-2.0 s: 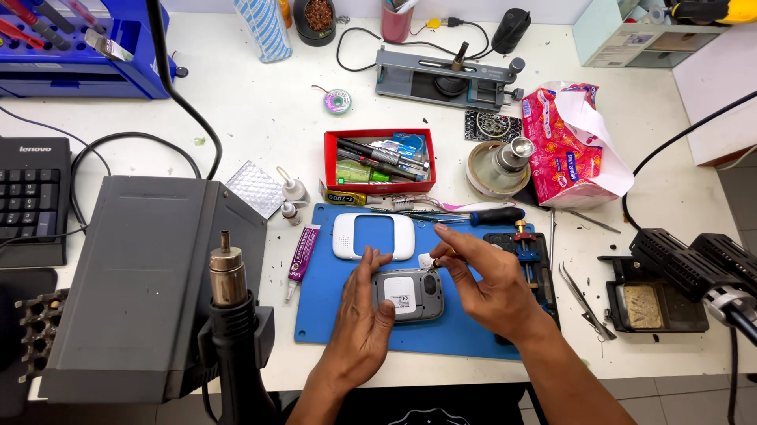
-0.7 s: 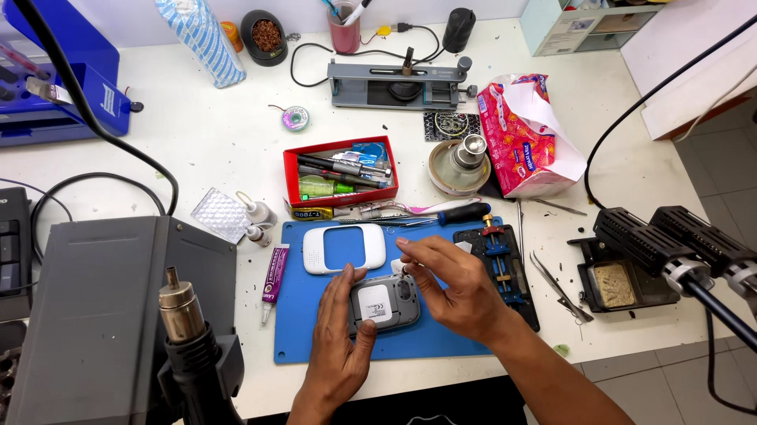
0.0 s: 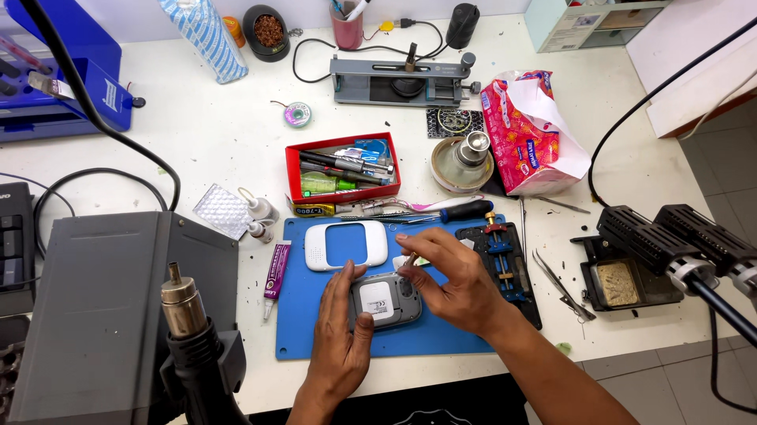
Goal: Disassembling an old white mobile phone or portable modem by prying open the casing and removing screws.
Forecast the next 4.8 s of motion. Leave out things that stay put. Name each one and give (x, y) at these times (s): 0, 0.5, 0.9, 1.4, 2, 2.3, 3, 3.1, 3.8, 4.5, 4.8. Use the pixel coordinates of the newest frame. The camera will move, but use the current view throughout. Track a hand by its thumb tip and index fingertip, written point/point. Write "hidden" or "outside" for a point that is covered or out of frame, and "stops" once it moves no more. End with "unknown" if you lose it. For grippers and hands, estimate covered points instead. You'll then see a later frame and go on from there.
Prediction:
gold precision screwdriver: (410, 260) (420, 247) (424, 247) (424, 255) (423, 258) (434, 273) hidden hidden hidden hidden hidden
left hand: (367, 314)/(352, 263) (334, 306)/(337, 261) (365, 300)/(361, 272) (390, 295)/(387, 284) (388, 299)/(378, 290) (399, 324)/(381, 287) (397, 319)/(374, 278) (396, 318)/(374, 277) (398, 319)/(375, 278) (388, 323)/(359, 268) (377, 320)/(329, 261)
right hand: (409, 265)/(402, 236) (406, 266)/(406, 224) (408, 261)/(413, 215) (420, 256)/(433, 206) (414, 260)/(426, 212) (421, 281)/(426, 237) (413, 318)/(417, 287) (409, 328)/(411, 303) (425, 316)/(411, 294) (418, 316)/(397, 295) (410, 322)/(386, 307)

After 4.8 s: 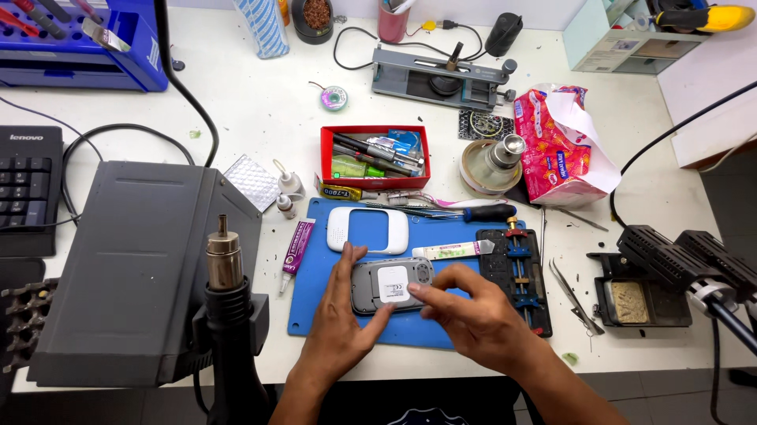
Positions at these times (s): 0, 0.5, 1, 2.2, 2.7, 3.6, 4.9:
left hand: (391, 305)/(352, 240) (364, 295)/(347, 243) (376, 296)/(354, 242) (388, 298)/(348, 240) stops
right hand: (430, 307)/(411, 288) (444, 303)/(429, 271) (437, 303)/(426, 277) (441, 302)/(428, 282) (443, 303)/(436, 281) (443, 298)/(435, 274) (438, 300)/(435, 273)

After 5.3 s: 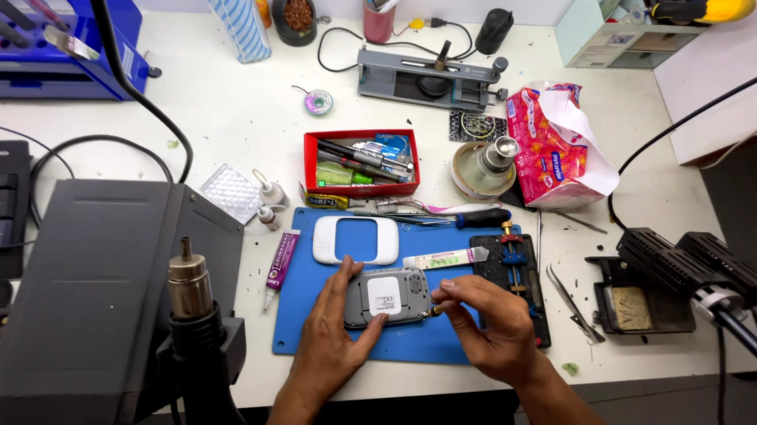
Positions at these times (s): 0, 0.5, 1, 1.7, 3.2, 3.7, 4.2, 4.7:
gold precision screwdriver: (440, 307) (448, 284) (437, 288) (403, 296) hidden hidden hidden hidden
left hand: (382, 315)/(348, 255) (404, 318)/(394, 305) (399, 307)/(397, 304) (342, 308)/(351, 287) (366, 327)/(354, 270) (378, 328)/(353, 266) (358, 323)/(350, 267) (377, 329)/(353, 266)
right hand: (446, 305)/(441, 285) (467, 273)/(475, 247) (454, 276)/(459, 252) (417, 291)/(418, 268) (370, 343)/(345, 337) (371, 331)/(349, 322) (371, 337)/(336, 339) (372, 335)/(345, 327)

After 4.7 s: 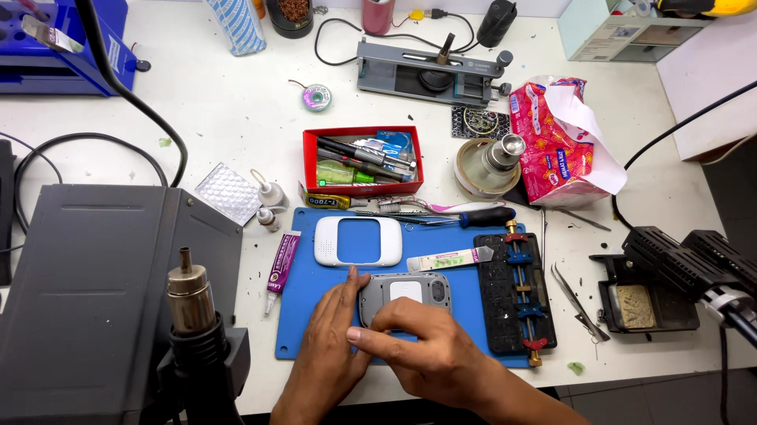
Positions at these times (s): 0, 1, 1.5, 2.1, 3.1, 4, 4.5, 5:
grey phone body with white label: (405, 295) (403, 289) (381, 286) (380, 292) (383, 286) (392, 291) (392, 291) (400, 301)
left hand: (380, 330)/(355, 267) (376, 325)/(355, 266) (384, 327)/(356, 269) (387, 326)/(358, 266) (388, 327)/(359, 268) (387, 326)/(361, 270) (389, 324)/(362, 269) (381, 324)/(374, 305)
right hand: (378, 340)/(350, 334) (388, 328)/(353, 331) (381, 332)/(351, 326) (383, 330)/(354, 320) (382, 334)/(356, 322) (372, 333)/(358, 312) (379, 327)/(364, 306) (425, 282)/(428, 252)

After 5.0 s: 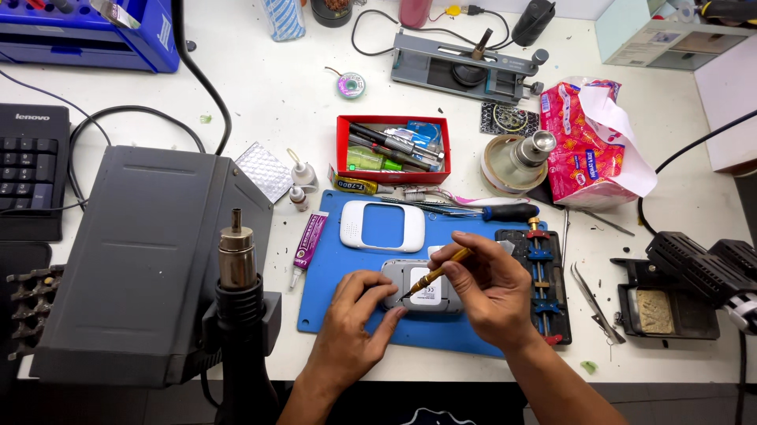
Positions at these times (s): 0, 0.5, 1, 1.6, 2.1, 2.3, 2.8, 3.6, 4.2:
gold precision screwdriver: (435, 273) (435, 270) (412, 266) hidden hidden hidden hidden hidden hidden
grey phone body with white label: (421, 287) (422, 288) (414, 288) (388, 301) (400, 295) (399, 296) (400, 293) (463, 274) (459, 277)
left hand: (402, 308)/(396, 289) (407, 299)/(403, 294) (407, 310)/(379, 270) (399, 307)/(380, 279) (405, 308)/(382, 276) (408, 308)/(381, 271) (401, 301)/(380, 262) (384, 282)/(392, 279) (380, 284)/(386, 287)
right hand: (448, 270)/(453, 240) (446, 264)/(451, 235) (416, 264)/(419, 239) (386, 281)/(361, 275) (390, 281)/(368, 267) (383, 287)/(366, 267) (398, 276)/(369, 259) (387, 277)/(366, 260) (379, 279)/(368, 263)

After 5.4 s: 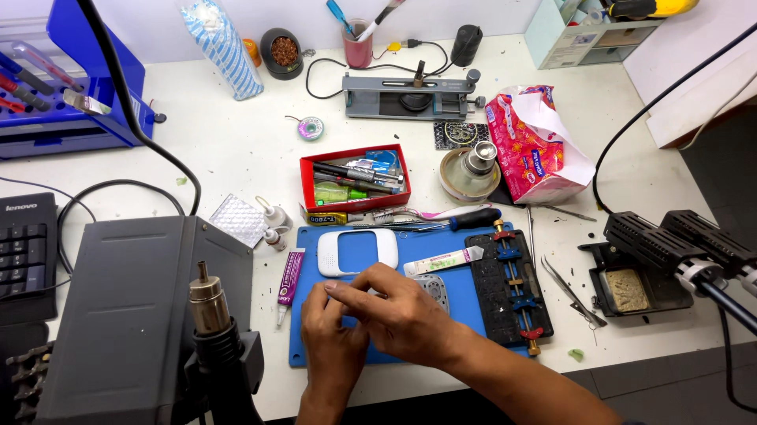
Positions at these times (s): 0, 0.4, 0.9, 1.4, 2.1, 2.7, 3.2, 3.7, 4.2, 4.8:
grey phone body with white label: (429, 292) (431, 292) (377, 320) (379, 316) (385, 313) (385, 308) (394, 305) (398, 306) (396, 304) (385, 307)
left hand: (359, 306)/(358, 298) (356, 313)/(362, 298) (349, 313)/(352, 307) (349, 303)/(353, 294) (345, 302)/(335, 273) (343, 304)/(341, 279) (367, 311)/(356, 284) (374, 300)/(367, 296) (386, 313)/(364, 288) (386, 314)/(362, 290)
right hand: (354, 302)/(329, 287) (353, 303)/(331, 289) (356, 301)/(339, 277) (367, 302)/(344, 285) (366, 309)/(341, 294) (359, 305)/(342, 279) (392, 274)/(393, 236) (394, 269)/(396, 231) (386, 266)/(386, 233) (361, 273)/(344, 251)

